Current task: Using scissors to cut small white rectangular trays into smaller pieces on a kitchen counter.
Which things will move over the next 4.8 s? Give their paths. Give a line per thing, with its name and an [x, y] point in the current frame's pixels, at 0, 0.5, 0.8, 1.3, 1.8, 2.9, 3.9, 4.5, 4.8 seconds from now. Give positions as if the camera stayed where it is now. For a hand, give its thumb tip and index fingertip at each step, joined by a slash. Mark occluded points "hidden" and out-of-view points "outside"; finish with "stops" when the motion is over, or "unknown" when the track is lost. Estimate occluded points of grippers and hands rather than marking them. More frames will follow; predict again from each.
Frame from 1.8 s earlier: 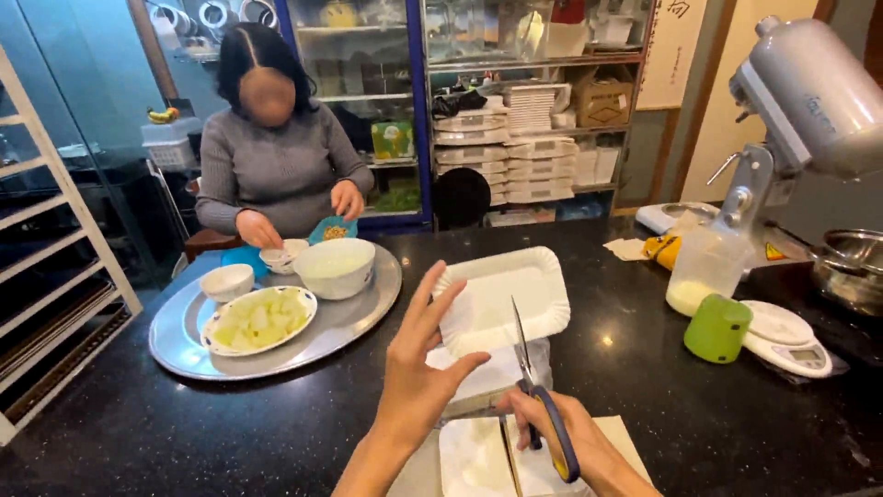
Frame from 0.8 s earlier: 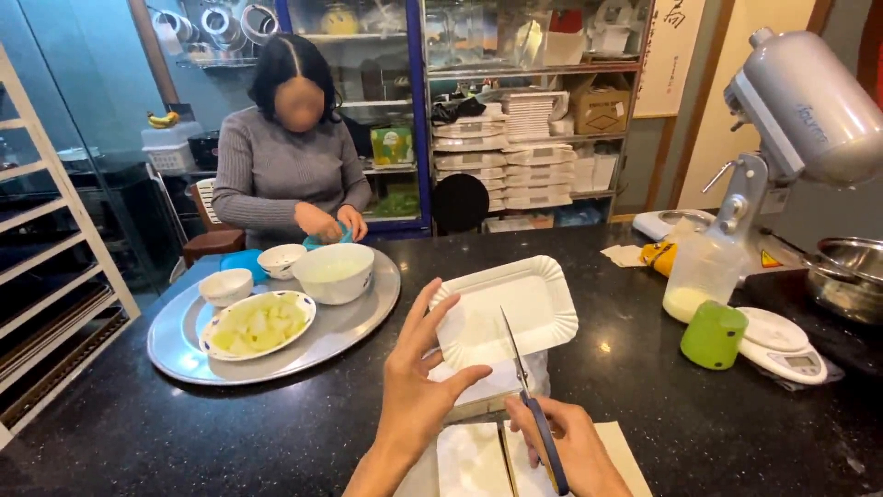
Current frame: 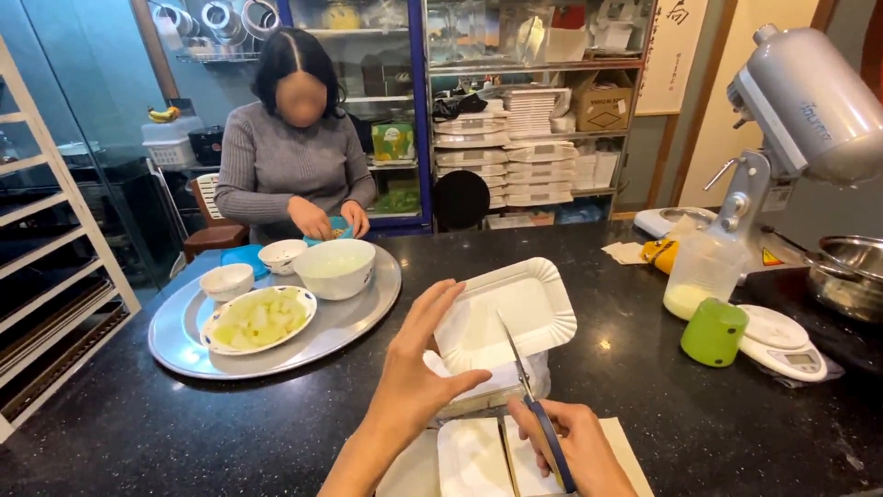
blue and yellow scissors: [530, 396] [531, 396] [535, 396] [541, 401] [540, 394] [528, 493] [547, 394] [593, 389] [590, 391]
white paper tray: [505, 315] [504, 316] [513, 328] [518, 334] [521, 337] [472, 396] [475, 454] stops
left hand: [485, 377]/[465, 286] [487, 382]/[461, 286] [490, 390]/[476, 299] [500, 397]/[484, 304] [501, 402]/[485, 304] [478, 440]/[460, 344] outside/[479, 412] [561, 491]/[547, 411] [563, 490]/[551, 413]
right hand: [506, 401]/[540, 442] [506, 401]/[510, 436] [510, 394]/[507, 426] [513, 397]/[532, 442] [511, 390]/[513, 420] [492, 471]/outside [529, 411]/[562, 418] [561, 390]/[572, 396] [560, 393]/[570, 397]

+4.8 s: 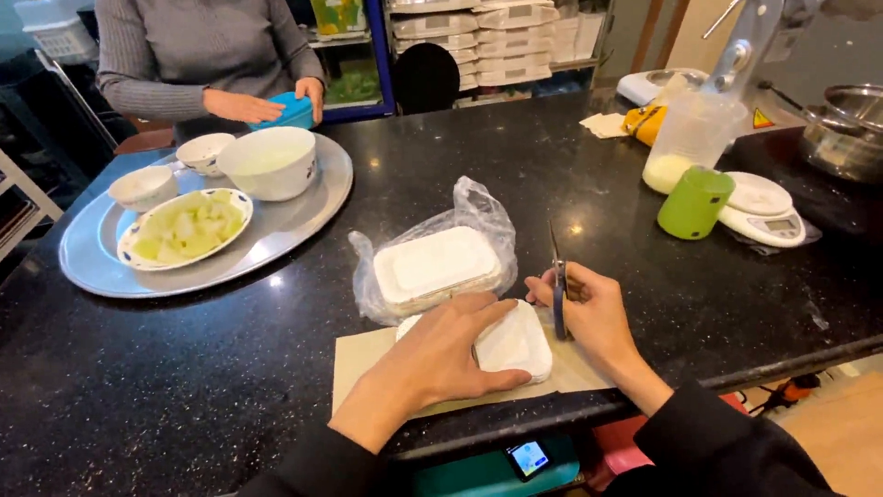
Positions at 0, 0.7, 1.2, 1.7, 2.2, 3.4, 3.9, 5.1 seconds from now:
blue and yellow scissors: [559, 279] [556, 279] [557, 276] [559, 262] [483, 296] [482, 283] [482, 284] [489, 283]
white paper tray: [435, 264] [435, 264] [428, 262] [382, 161] [345, 74] [388, 160] [390, 163] [395, 179]
left hand: [526, 382]/[515, 305] [423, 300]/[393, 253] [420, 297]/[389, 245] [403, 243]/[356, 160] [402, 215]/[350, 124] [427, 259]/[378, 163] [423, 261]/[375, 164] [434, 278]/[390, 165]
right hand: [526, 283]/[537, 286] [530, 289]/[537, 284] [531, 288]/[538, 283] [530, 263]/[532, 277] [469, 304]/[457, 324] [465, 290]/[455, 314] [465, 287]/[469, 319] [466, 282]/[460, 316]

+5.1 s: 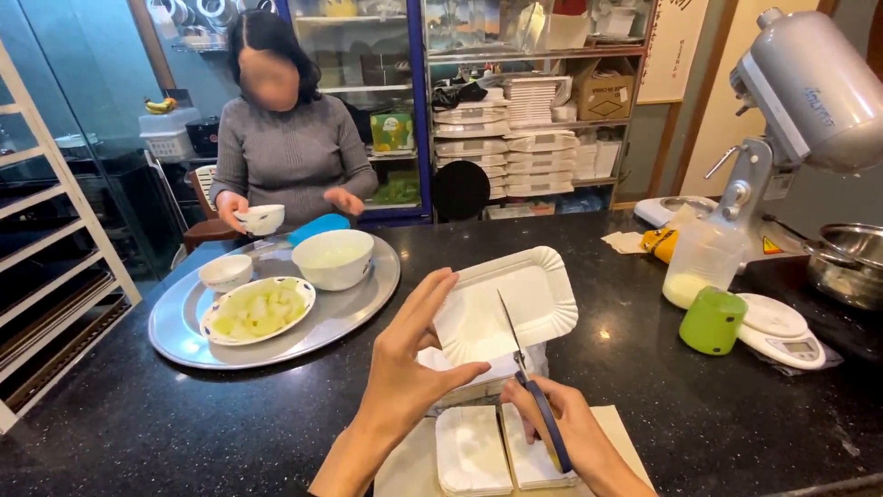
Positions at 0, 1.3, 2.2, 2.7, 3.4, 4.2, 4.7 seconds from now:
blue and yellow scissors: [526, 378] [531, 383] [538, 413] [590, 372] [554, 375] [583, 389] [579, 387]
white paper tray: [504, 305] [513, 322] [510, 355] [465, 419] [473, 447] stops
left hand: [483, 369]/[457, 277] [491, 386]/[470, 292] [487, 417]/[470, 320] [467, 474]/[457, 375] [477, 494]/[478, 407] [463, 389]/[445, 342] [462, 389]/[444, 339]
right hand: [505, 375]/[498, 408] [508, 380]/[512, 417] [509, 408]/[521, 445] [560, 372]/[567, 394] [535, 389]/[547, 401] [560, 389]/[565, 400] [557, 394]/[564, 403]

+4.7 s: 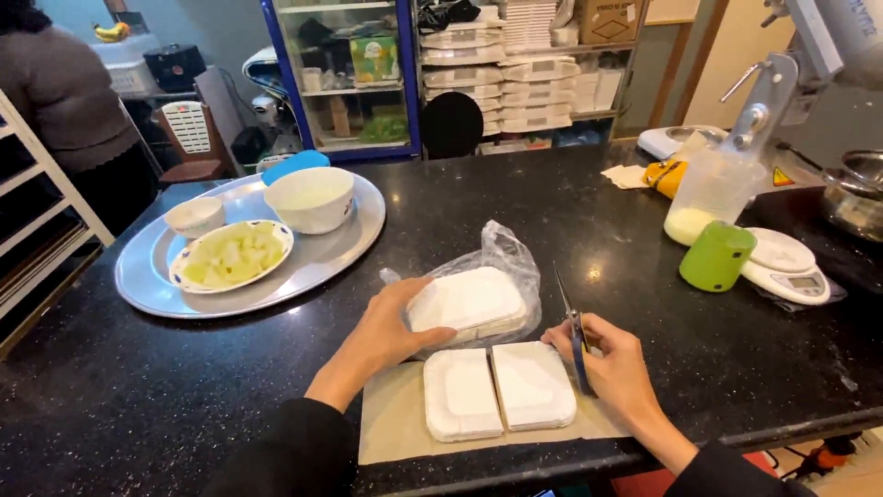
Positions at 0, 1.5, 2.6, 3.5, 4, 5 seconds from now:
blue and yellow scissors: [574, 329] [573, 327] [588, 320] [564, 307] [522, 322] [519, 328]
white paper tray: [465, 301] [467, 299] [465, 295] [454, 178] [487, 222] [490, 237]
left hand: [450, 333]/[430, 282] [451, 344]/[431, 275] [446, 338]/[434, 265] [444, 243]/[399, 152] [471, 289]/[445, 181] [477, 305]/[448, 199]
right hand: [550, 336]/[557, 345] [549, 336]/[558, 348] [563, 325]/[567, 336] [536, 309]/[529, 312] [495, 319]/[483, 338] [499, 329]/[488, 355]

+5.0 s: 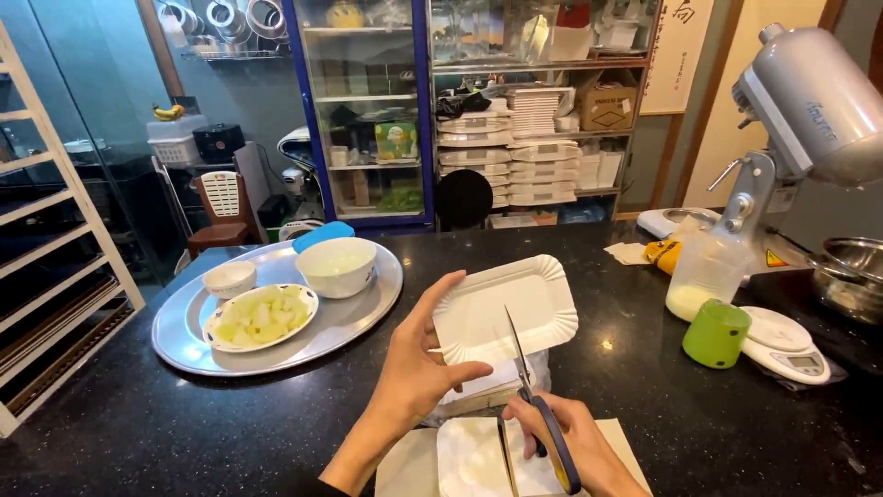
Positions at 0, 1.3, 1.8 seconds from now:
white paper tray: [505, 311] [516, 313] [524, 329]
left hand: [493, 372]/[468, 276] [490, 352]/[474, 274] [497, 370]/[484, 289]
right hand: [512, 396]/[500, 423] [516, 398]/[515, 426] [516, 394]/[519, 427]

